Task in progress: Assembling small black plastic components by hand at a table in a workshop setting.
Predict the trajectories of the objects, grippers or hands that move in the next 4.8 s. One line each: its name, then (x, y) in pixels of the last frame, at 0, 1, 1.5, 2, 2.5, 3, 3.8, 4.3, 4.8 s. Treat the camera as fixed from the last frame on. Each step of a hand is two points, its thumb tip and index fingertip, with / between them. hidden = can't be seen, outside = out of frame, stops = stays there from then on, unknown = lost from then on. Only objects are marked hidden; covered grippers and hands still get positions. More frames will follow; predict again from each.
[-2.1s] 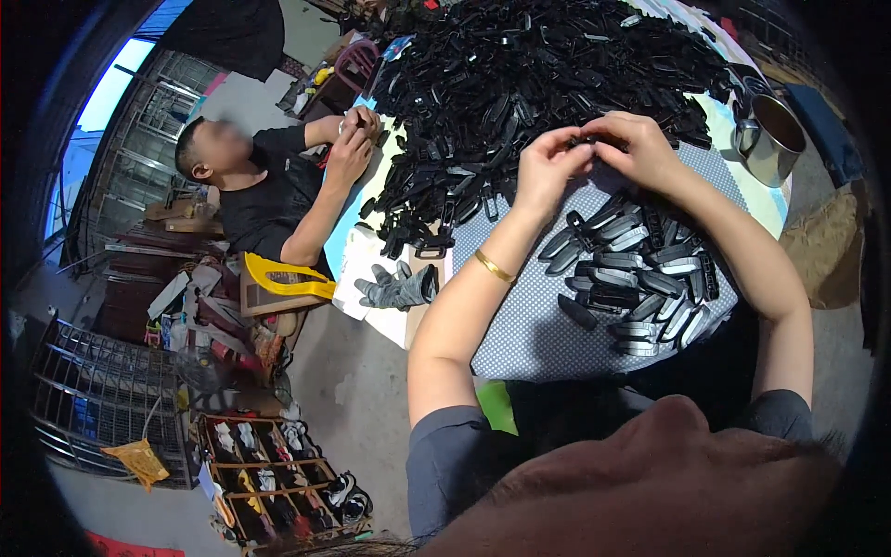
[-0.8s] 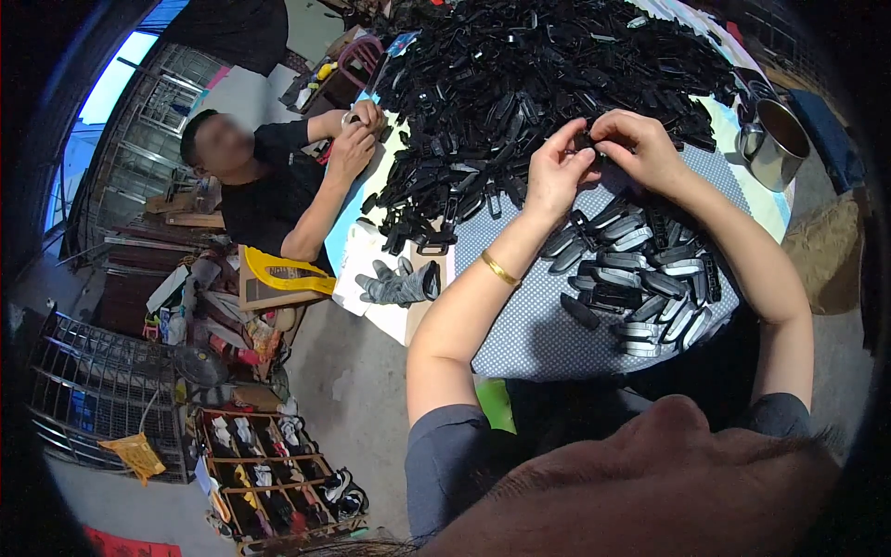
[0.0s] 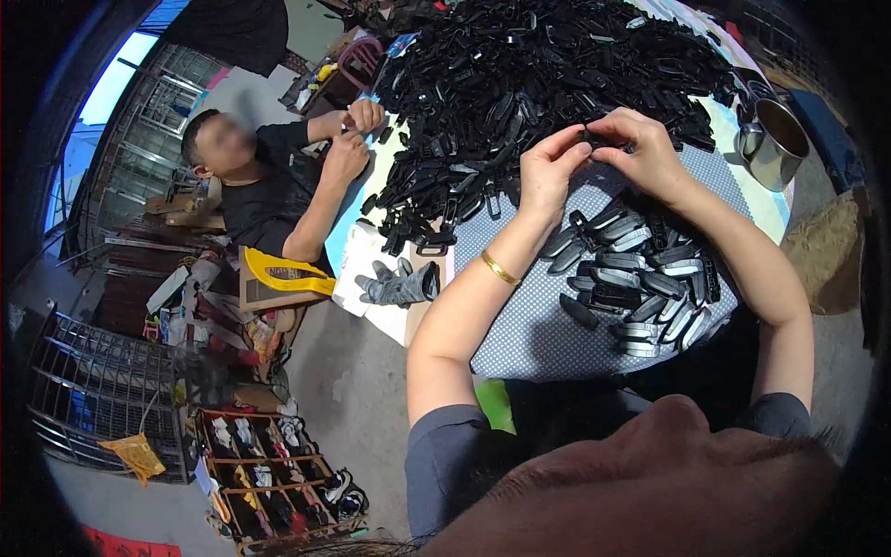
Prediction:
black plastic clip: (593, 138) (650, 192) (650, 192) hidden hidden hidden hidden hidden hidden
black plastic clip: hidden hidden (622, 169) (589, 177) (583, 135) (589, 136) stops
left hand: (587, 150)/(580, 129) (595, 164)/(592, 152) (623, 181)/(624, 161) (600, 189)/(592, 173) (577, 146)/(579, 125) (563, 133)/(578, 127) (580, 148)/(576, 126) (580, 139)/(577, 123) (574, 133)/(582, 120)
right hand: (598, 154)/(592, 126) (634, 118)/(635, 113) (629, 117)/(622, 104) (581, 121)/(561, 101) (598, 126)/(584, 119) (601, 130)/(590, 126) (596, 132)/(587, 130) (596, 135)/(592, 125) (590, 160)/(589, 138)

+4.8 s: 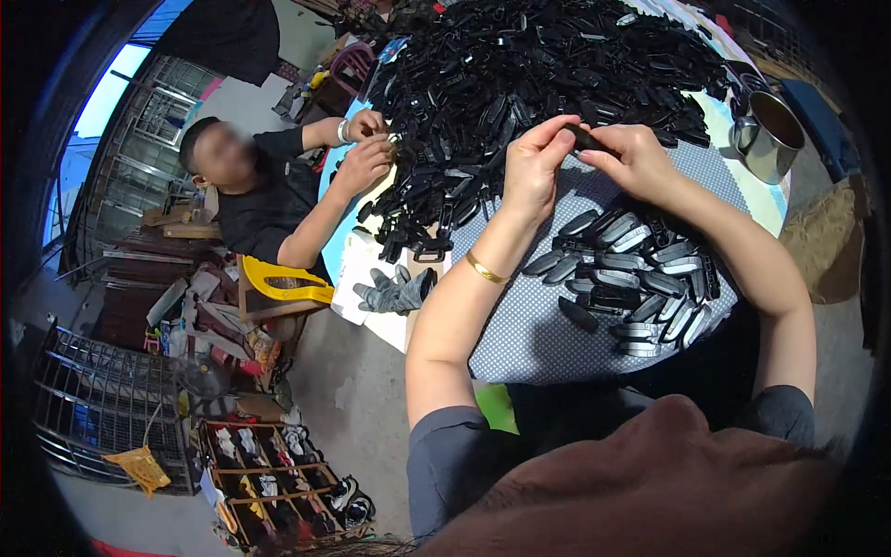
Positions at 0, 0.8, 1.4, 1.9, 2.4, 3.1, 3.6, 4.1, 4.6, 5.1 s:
black plastic clip: (585, 138) (605, 205) stops
black plastic clip: hidden hidden (586, 143) (585, 131) (558, 117) (577, 116) (576, 116) (580, 119) (575, 124) (596, 241)
left hand: (568, 134)/(575, 120) (584, 166)/(585, 157) (591, 157)/(585, 137) (589, 140)/(580, 127) (554, 125)/(547, 109) (574, 144)/(570, 109) (569, 127)/(567, 107) (569, 125)/(569, 109) (561, 119)/(568, 106) (598, 192)/(593, 185)
right hand: (585, 160)/(583, 138) (625, 111)/(614, 100) (581, 100)/(574, 76) (594, 156)/(577, 117) (594, 96)/(592, 91) (581, 124)/(574, 99) (583, 130)/(576, 104) (583, 135)/(582, 112) (575, 145)/(576, 137) (599, 180)/(588, 163)

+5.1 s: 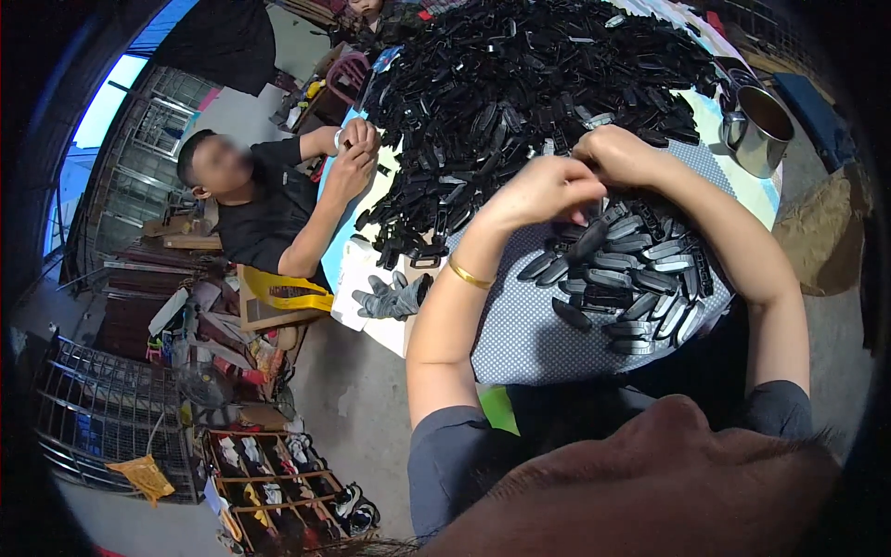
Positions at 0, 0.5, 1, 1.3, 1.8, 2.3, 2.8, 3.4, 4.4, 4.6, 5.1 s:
black plastic clip: hidden (556, 162) (560, 123) (562, 122) (570, 127) (564, 129) (579, 160) hidden hidden hidden hidden
black plastic clip: hidden hidden hidden hidden hidden hidden hidden (559, 142) (581, 133) (575, 119) (570, 128)
left hand: (589, 194)/(584, 187) (549, 169)/(548, 156) (554, 133)/(554, 116) (556, 136)/(557, 126) (551, 124)/(555, 111) (540, 120)/(550, 109) (566, 136)/(576, 121) (562, 158)/(555, 136) (578, 139)/(572, 136) (572, 139)/(561, 134) (566, 141)/(562, 121)
right hand: (591, 182)/(580, 166) (576, 134)/(569, 119) (573, 136)/(564, 113) (575, 137)/(563, 113) (565, 143)/(568, 133) (564, 153)/(566, 143) (645, 72)/(637, 47) (658, 65)/(659, 64) (585, 121)/(577, 112) (594, 100)/(583, 94) (577, 127)/(571, 129)

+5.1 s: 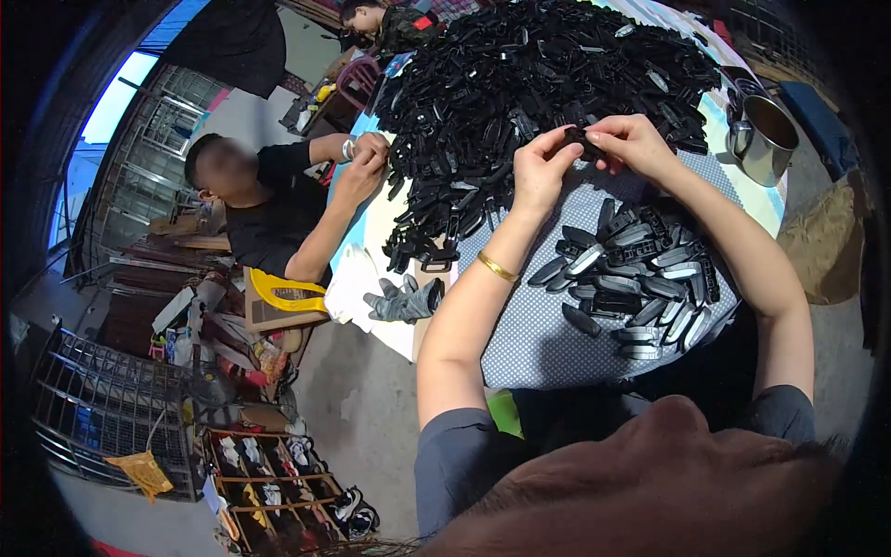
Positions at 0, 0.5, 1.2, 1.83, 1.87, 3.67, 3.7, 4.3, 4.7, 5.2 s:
black plastic clip: (581, 136) (583, 138) (632, 214) hidden hidden hidden hidden hidden hidden hidden
black plastic clip: hidden hidden hidden (613, 132) (613, 133) (594, 137) (594, 138) (584, 142) (640, 223) hidden
left hand: (577, 149)/(573, 129) (567, 133)/(575, 121) (636, 214)/(644, 203) (619, 166)/(617, 156) (616, 166)/(615, 157) (579, 139)/(578, 124) (576, 137)/(576, 124) (571, 134)/(578, 122) (641, 235)/(650, 220) (620, 181)/(621, 163)
right hand: (588, 136)/(582, 137) (584, 154)/(582, 148) (654, 84)/(651, 81) (668, 142)/(648, 135) (666, 142)/(647, 134) (590, 147)/(588, 129) (589, 147)/(589, 130) (592, 162)/(588, 146) (670, 69)/(670, 56) (682, 66)/(683, 67)

